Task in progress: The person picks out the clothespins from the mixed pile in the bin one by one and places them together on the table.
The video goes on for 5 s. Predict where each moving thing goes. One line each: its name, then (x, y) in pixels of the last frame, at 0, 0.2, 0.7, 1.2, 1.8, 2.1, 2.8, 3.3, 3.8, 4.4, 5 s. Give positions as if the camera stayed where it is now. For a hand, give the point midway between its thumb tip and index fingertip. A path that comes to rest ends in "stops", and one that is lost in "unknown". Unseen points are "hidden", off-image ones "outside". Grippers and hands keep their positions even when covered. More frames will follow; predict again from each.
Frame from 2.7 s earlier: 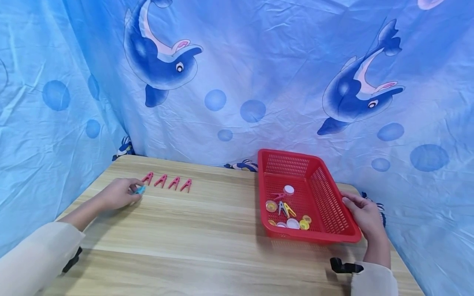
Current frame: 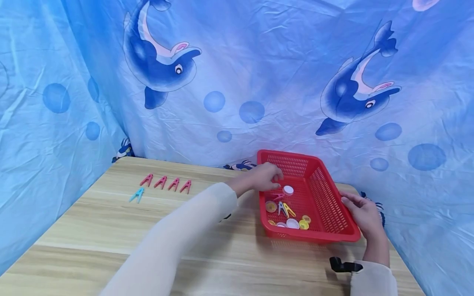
pink clothespin: (279, 196) (279, 196) (279, 196) (279, 196) (281, 198) (283, 199) (284, 198) (286, 197) (291, 184) (276, 173) (237, 177)
left hand: (278, 185) (282, 188) (284, 193) (282, 199) (281, 204) (282, 205) (283, 205) (287, 203) (292, 194) (276, 181) (236, 182)

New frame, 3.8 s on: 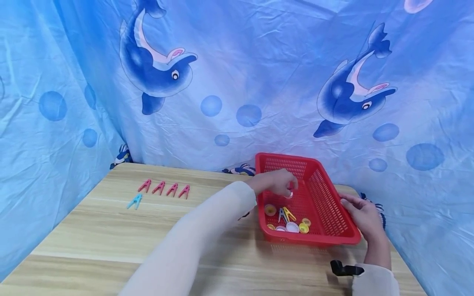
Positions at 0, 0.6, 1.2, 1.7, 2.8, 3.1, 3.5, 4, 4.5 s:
pink clothespin: (290, 187) (274, 176) (235, 181) (196, 182) (148, 194) (150, 195) (152, 197) (152, 200) (150, 201)
left hand: (291, 196) (274, 184) (234, 186) (195, 186) (146, 198) (147, 198) (150, 201) (150, 205) (155, 195)

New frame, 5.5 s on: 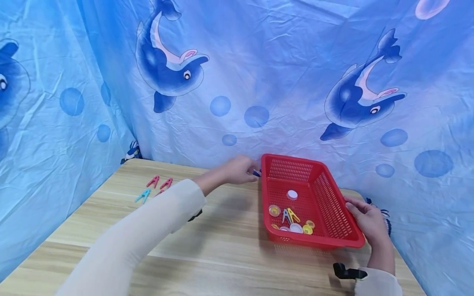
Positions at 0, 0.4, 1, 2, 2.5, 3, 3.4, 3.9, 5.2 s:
yellow clothespin: (293, 215) (293, 215) (293, 215) (296, 215) (298, 214) (298, 212) (299, 209) (300, 205) (282, 185)
left hand: (254, 178) (278, 184) (294, 207) (292, 221) (299, 221) (298, 224) (300, 222) (300, 216) (283, 190)

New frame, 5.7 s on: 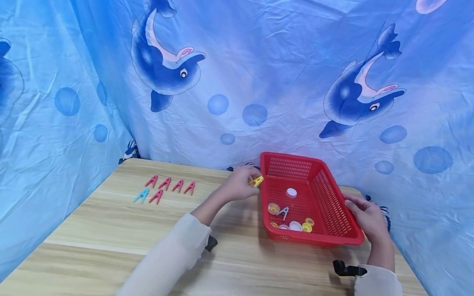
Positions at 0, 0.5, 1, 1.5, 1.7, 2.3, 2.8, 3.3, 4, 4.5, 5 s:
yellow clothespin: (257, 181) (225, 182) (198, 177) (185, 177) (184, 178) (177, 182) (174, 187) (173, 192) (171, 197) stops
left hand: (257, 186) (225, 184) (198, 179) (184, 179) (181, 180) (175, 184) (170, 188) (169, 195) (169, 201) stops

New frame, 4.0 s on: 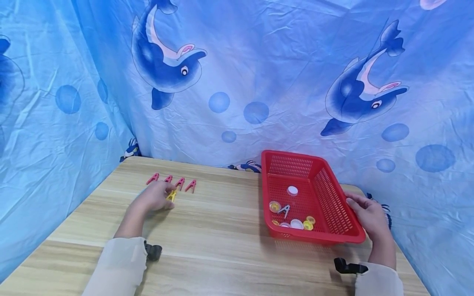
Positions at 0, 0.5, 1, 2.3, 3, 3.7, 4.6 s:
left hand: (170, 199) (172, 200) (173, 199) (221, 182) (275, 188) (289, 207) (287, 215)

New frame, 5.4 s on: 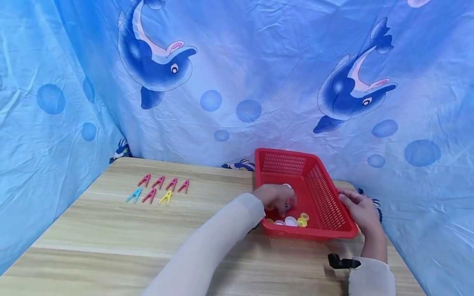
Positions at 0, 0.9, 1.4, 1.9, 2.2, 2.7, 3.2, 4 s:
pale gray clothespin: (286, 207) (290, 207) (292, 200) (288, 185) (282, 178) (259, 172) (224, 171) (190, 186)
left hand: (288, 215) (288, 213) (291, 206) (287, 189) (281, 183) (257, 176) (222, 174) (189, 187)

